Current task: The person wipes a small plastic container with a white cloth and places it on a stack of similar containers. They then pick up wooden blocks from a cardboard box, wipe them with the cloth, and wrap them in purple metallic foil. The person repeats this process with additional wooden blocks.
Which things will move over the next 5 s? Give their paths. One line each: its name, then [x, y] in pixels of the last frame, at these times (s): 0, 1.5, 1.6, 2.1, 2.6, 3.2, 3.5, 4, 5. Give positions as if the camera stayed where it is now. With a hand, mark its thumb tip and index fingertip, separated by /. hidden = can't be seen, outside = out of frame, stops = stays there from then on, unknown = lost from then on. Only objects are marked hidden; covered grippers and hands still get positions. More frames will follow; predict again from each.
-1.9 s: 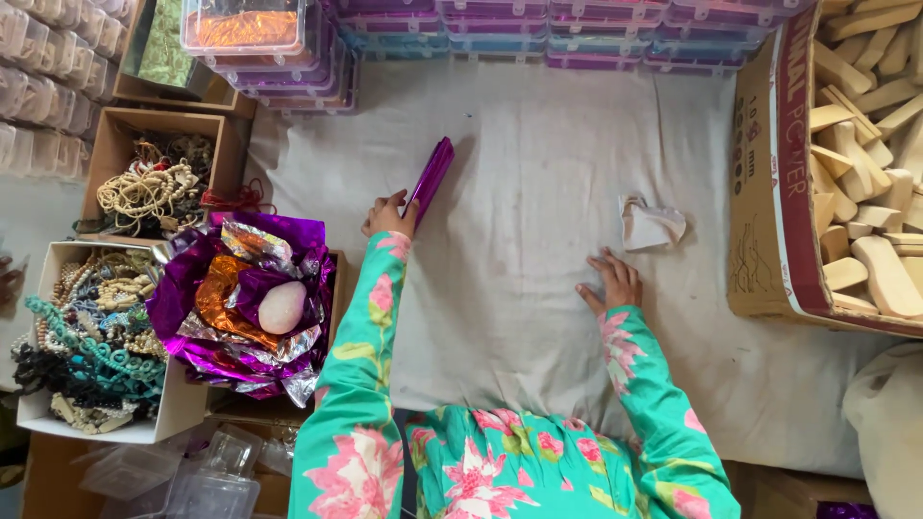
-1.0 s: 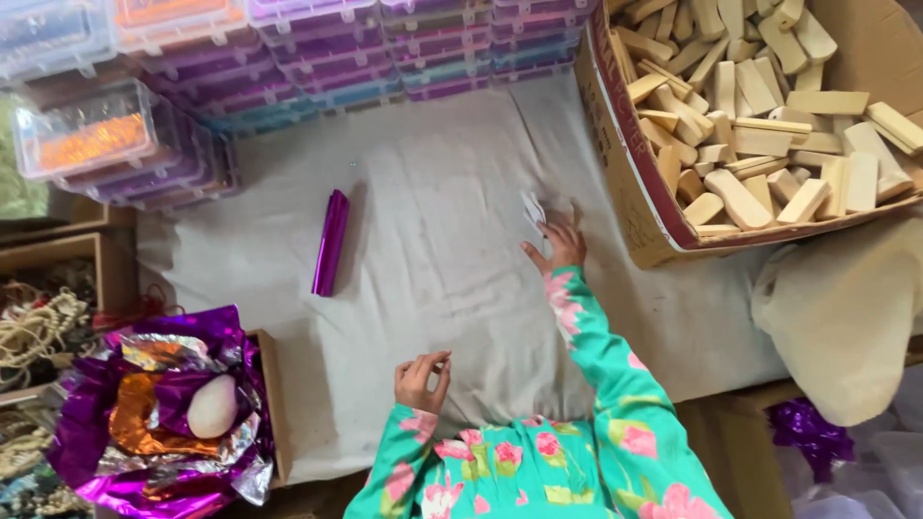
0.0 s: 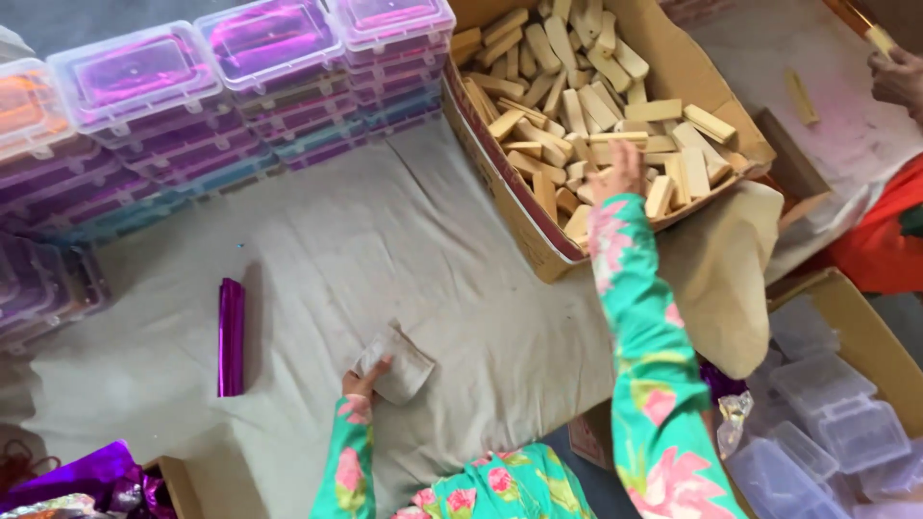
small white cloth: [395, 363] [397, 364] [397, 365] [400, 362] [399, 365] [397, 363] [400, 363] [404, 359] [423, 363]
grooved wooden block: hidden hidden hidden hidden hidden hidden [586, 158] [543, 173] [329, 339]
pale wooden block: hidden hidden hidden hidden hidden hidden hidden [587, 155] [400, 297]
left hand: [385, 360]/[380, 360] [390, 363]/[385, 366] [389, 365]/[383, 367] [393, 360]/[382, 363] [392, 360]/[381, 365] [391, 360]/[381, 361] [393, 359]/[381, 359] [398, 354]/[385, 353] [426, 356]/[426, 349]
right hand: [588, 176]/[607, 140] [562, 183]/[572, 161] [563, 185]/[575, 165] [572, 180]/[575, 156] [572, 184]/[578, 172] [573, 170]/[571, 157] [585, 161]/[581, 150] [577, 167]/[590, 153] [430, 377]/[413, 358]

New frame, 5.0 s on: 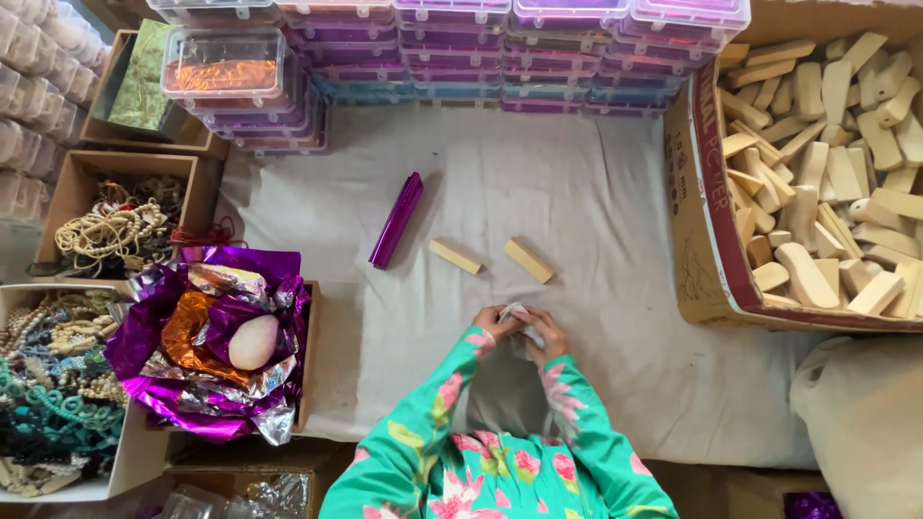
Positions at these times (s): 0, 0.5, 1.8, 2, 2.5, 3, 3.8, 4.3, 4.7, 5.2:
small white cloth: [519, 321] [547, 329] [517, 283] [503, 296] [502, 300] [510, 296] [504, 300] [534, 271] [520, 275] [495, 290]
grooved wooden block: [456, 257] [466, 259] [505, 292] [514, 284] [511, 285] [514, 285] [513, 284] [509, 286] [502, 285] [505, 277]
left hand: [519, 319]/[519, 315] [453, 269]/[453, 255] [499, 316]/[487, 295] [500, 315]/[489, 293] [496, 320]/[489, 293] [499, 317]/[490, 294] [498, 318]/[488, 294] [493, 312]/[482, 295] stops
right hand: [521, 336]/[517, 311] [553, 329]/[545, 312] [536, 299]/[513, 283] [518, 316]/[499, 295] [522, 327]/[496, 308] [531, 316]/[504, 294] [516, 329]/[494, 304] [546, 292]/[538, 270] [531, 301]/[511, 275] [510, 299]/[492, 286]

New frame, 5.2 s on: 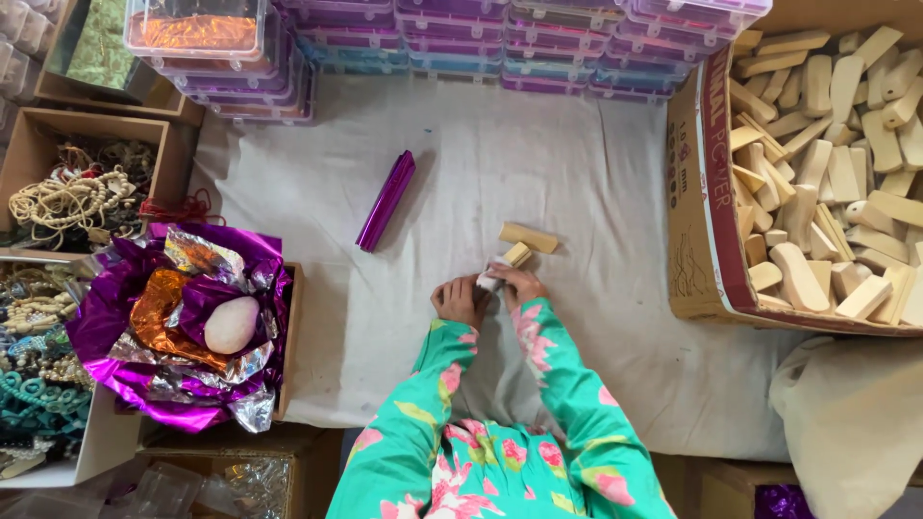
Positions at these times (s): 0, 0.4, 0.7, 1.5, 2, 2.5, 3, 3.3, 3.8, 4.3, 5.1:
small white cloth: [493, 275] [522, 262] [525, 261] [520, 260] [525, 261] [520, 268] [500, 279] [526, 268] [548, 283] [551, 281] [530, 261]
left hand: [486, 297]/[476, 276] [483, 293]/[479, 273] [483, 290]/[480, 274] [486, 294]/[480, 275] [486, 292]/[482, 273] [486, 292]/[482, 273] [481, 294]/[479, 274] [486, 293]/[479, 275] [493, 295]/[481, 277] [496, 272]/[493, 275] [502, 281]/[499, 279]
right hand: [508, 285]/[491, 272] [529, 285]/[513, 262] [538, 283]/[521, 258] [532, 286]/[509, 258] [537, 286]/[515, 257] [532, 301]/[516, 264] [514, 310]/[492, 276] [538, 292]/[516, 267] [540, 293]/[542, 285] [555, 288]/[552, 271] [537, 286]/[518, 260]

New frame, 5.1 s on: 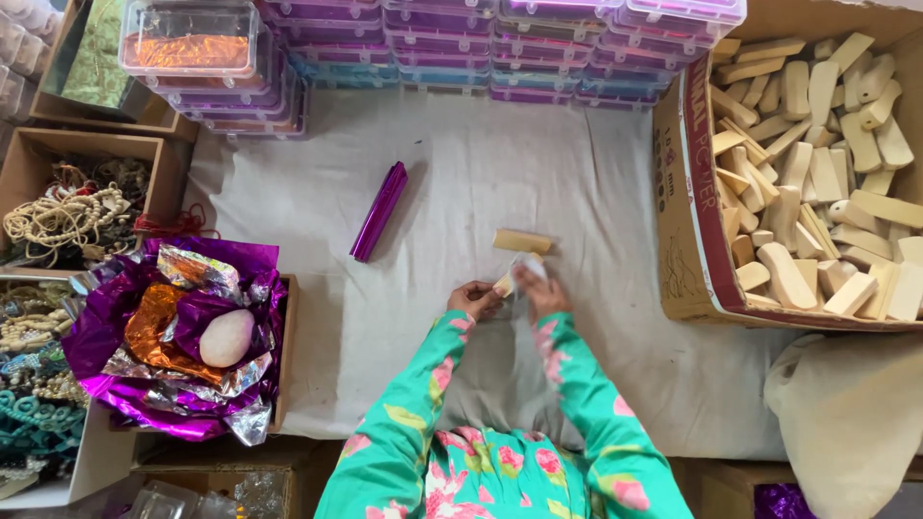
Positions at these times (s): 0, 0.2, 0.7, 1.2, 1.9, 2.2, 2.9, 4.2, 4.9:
small white cloth: [526, 270] [539, 263] [534, 262] [520, 262] [508, 278] [528, 260] [514, 285] [511, 294] [525, 282]
left hand: [500, 290]/[497, 288] [499, 289]/[496, 288] [496, 285]/[495, 286] [493, 283]/[492, 285] [490, 283]/[493, 282] stops
right hand: [534, 294]/[515, 269] [537, 288]/[526, 257] [532, 290]/[520, 260] [524, 292]/[508, 264] [512, 302]/[499, 274] [528, 291]/[515, 260] [520, 304]/[504, 283] [516, 311]/[501, 290] [523, 289]/[511, 277]

